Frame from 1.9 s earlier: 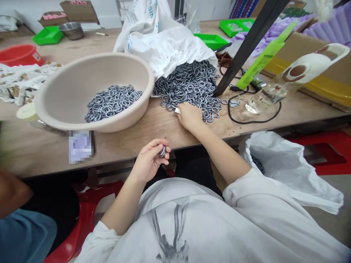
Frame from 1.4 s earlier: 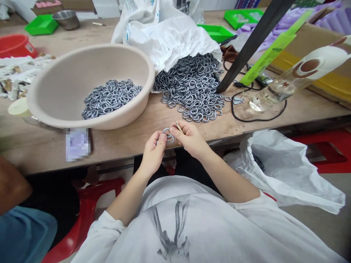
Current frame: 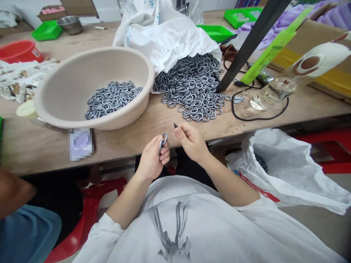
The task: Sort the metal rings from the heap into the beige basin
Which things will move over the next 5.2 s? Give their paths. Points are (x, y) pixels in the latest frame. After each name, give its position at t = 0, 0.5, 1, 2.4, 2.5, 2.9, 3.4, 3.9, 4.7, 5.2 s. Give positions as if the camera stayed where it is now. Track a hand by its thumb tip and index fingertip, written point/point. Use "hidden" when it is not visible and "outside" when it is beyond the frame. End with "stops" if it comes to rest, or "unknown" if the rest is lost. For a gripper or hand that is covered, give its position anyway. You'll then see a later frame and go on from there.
small knife with cream handle: (177, 127) (173, 142) (175, 142) (186, 115) (185, 113) (190, 115) (183, 119) (175, 134) (181, 132) (187, 119)
small bunch of metal rings: (163, 142) (165, 142) (167, 141) (107, 91) (86, 62) (148, 110) (169, 128) (169, 126) (171, 130) hidden
left hand: (168, 136)/(165, 146) (169, 135)/(166, 143) (170, 136)/(167, 148) (107, 92)/(119, 107) (84, 63)/(99, 77) (148, 103)/(145, 118) (170, 121)/(165, 134) (168, 121)/(166, 133) (174, 131)/(169, 145) (124, 85)/(110, 86)
right hand: (173, 129)/(177, 136) (162, 146)/(164, 138) (171, 144)/(177, 148) (178, 117)/(181, 119) (182, 116)/(183, 114) (179, 115)/(179, 108) (170, 121)/(169, 118) (167, 135)/(182, 144) (170, 132)/(175, 130) (185, 118)/(185, 115)

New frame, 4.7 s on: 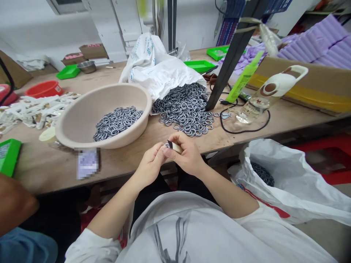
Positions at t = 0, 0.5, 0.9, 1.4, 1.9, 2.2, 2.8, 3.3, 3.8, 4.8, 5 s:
small knife with cream handle: (174, 147) (182, 135) (180, 133) (182, 133) (177, 147) (171, 152) (166, 161) (165, 162) (165, 148) stops
small bunch of metal rings: hidden hidden hidden (165, 128) (170, 155) (166, 155) (163, 157) (161, 159) (165, 174) (161, 154) (158, 155)
left hand: (168, 147)/(165, 159) (128, 111)/(117, 113) (166, 124)/(166, 123) (167, 131)/(165, 132) (176, 162)/(166, 155) (167, 154)/(170, 160) (163, 155)/(162, 168) (161, 156)/(160, 167) (164, 164)/(163, 180) (162, 152)/(163, 158) (160, 153)/(163, 159)
right hand: (165, 147)/(170, 145) (181, 134)/(181, 132) (180, 135)/(179, 131) (181, 134)/(180, 130) (168, 155)/(167, 151) (164, 160)/(163, 154) (163, 162)/(174, 168) (161, 165)/(172, 169) (163, 154)/(171, 161) (160, 148)/(161, 154) (159, 150)/(157, 151)

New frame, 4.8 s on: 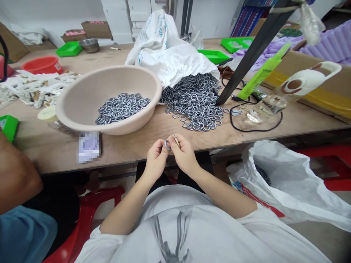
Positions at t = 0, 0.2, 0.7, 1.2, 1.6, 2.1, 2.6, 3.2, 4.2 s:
small knife with cream handle: (177, 141) (174, 140) (183, 136) (170, 153) (182, 119) (173, 128) (174, 141) (169, 158) (176, 122)
small bunch of metal rings: (167, 145) (165, 145) (169, 150) (165, 153) (169, 160) (161, 157) (165, 158) (164, 160) (158, 157)
left hand: (170, 142)/(169, 149) (167, 143)/(169, 150) (168, 143)/(168, 156) (165, 145)/(165, 156) (173, 151)/(174, 165) (161, 142)/(165, 151) (167, 147)/(167, 160) (166, 148)/(165, 160) (157, 143)/(163, 148)
right hand: (167, 138)/(167, 145) (167, 140)/(163, 141) (175, 138)/(169, 144) (165, 157)/(175, 165) (175, 121)/(178, 122) (165, 131)/(166, 136) (166, 144)/(168, 147) (166, 159)/(175, 166) (170, 125)/(171, 130)

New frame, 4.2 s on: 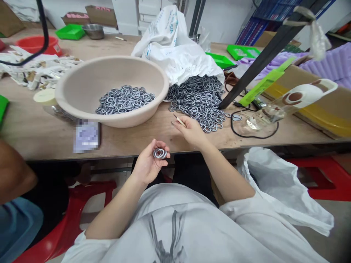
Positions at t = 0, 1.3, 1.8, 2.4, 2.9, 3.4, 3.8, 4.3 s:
small knife with cream handle: (179, 121) (175, 133) (187, 120) (177, 145) (184, 138) (171, 155) (196, 126) (191, 123)
small bunch of metal rings: (160, 153) (166, 160) (161, 157) (167, 151) (168, 158) (167, 156) (166, 158) (161, 155)
left hand: (160, 139)/(165, 145) (171, 146)/(166, 158) (166, 145)/(166, 149) (168, 141)/(168, 150) (175, 147)/(171, 157) (173, 145)/(168, 153) (176, 150)/(173, 157) (164, 142)/(165, 149)
right hand: (173, 123)/(174, 128) (177, 134)/(178, 144) (184, 122)/(184, 123) (169, 148)/(169, 143) (176, 142)/(171, 145) (167, 158)/(177, 163) (190, 128)/(194, 128) (190, 125)/(190, 123)

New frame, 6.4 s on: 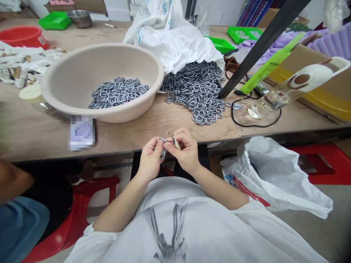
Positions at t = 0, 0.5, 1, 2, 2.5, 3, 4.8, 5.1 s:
small knife with cream handle: (176, 142) (176, 139) (170, 146) (197, 117) (180, 140) (178, 141) (196, 117) (198, 114)
left hand: (164, 139)/(165, 146) (170, 141)/(169, 148) (169, 139)/(164, 148) (161, 137)/(163, 141) (171, 136)/(168, 143) (173, 138)/(170, 149) unknown
right hand: (165, 143)/(167, 141) (166, 144)/(163, 140) (166, 148)/(178, 154) (194, 119)/(195, 119) (168, 143)/(172, 143) (168, 144)/(167, 140) (193, 118)/(194, 116) (196, 115)/(195, 116)

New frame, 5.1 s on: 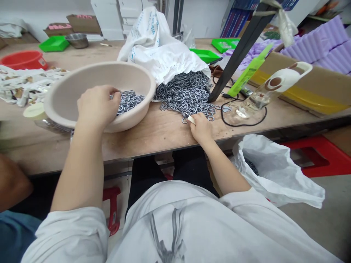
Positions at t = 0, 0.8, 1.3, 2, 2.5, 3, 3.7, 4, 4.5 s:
small knife with cream handle: (191, 119) (179, 134) (168, 147) (185, 121) (178, 133) (172, 140) (174, 141) (182, 121) (175, 140)
small bunch of metal rings: hidden (168, 144) (165, 143) (171, 151) (168, 140) (163, 143) (165, 148) (167, 150) (163, 152)
left hand: (124, 96)/(121, 96) (169, 138)/(167, 151) (166, 137)/(164, 150) (172, 147)/(173, 157) (167, 137)/(168, 142) (165, 137)/(164, 152) (169, 144)/(165, 158) (169, 144)/(169, 155) (165, 138)/(166, 144)
right hand: (189, 120)/(188, 121) (169, 137)/(168, 139) (167, 149)/(171, 155) (178, 125)/(181, 125) (172, 132)/(173, 136) (168, 141)/(170, 146) (168, 141)/(169, 142) (175, 125)/(177, 125) (167, 139)/(167, 141)

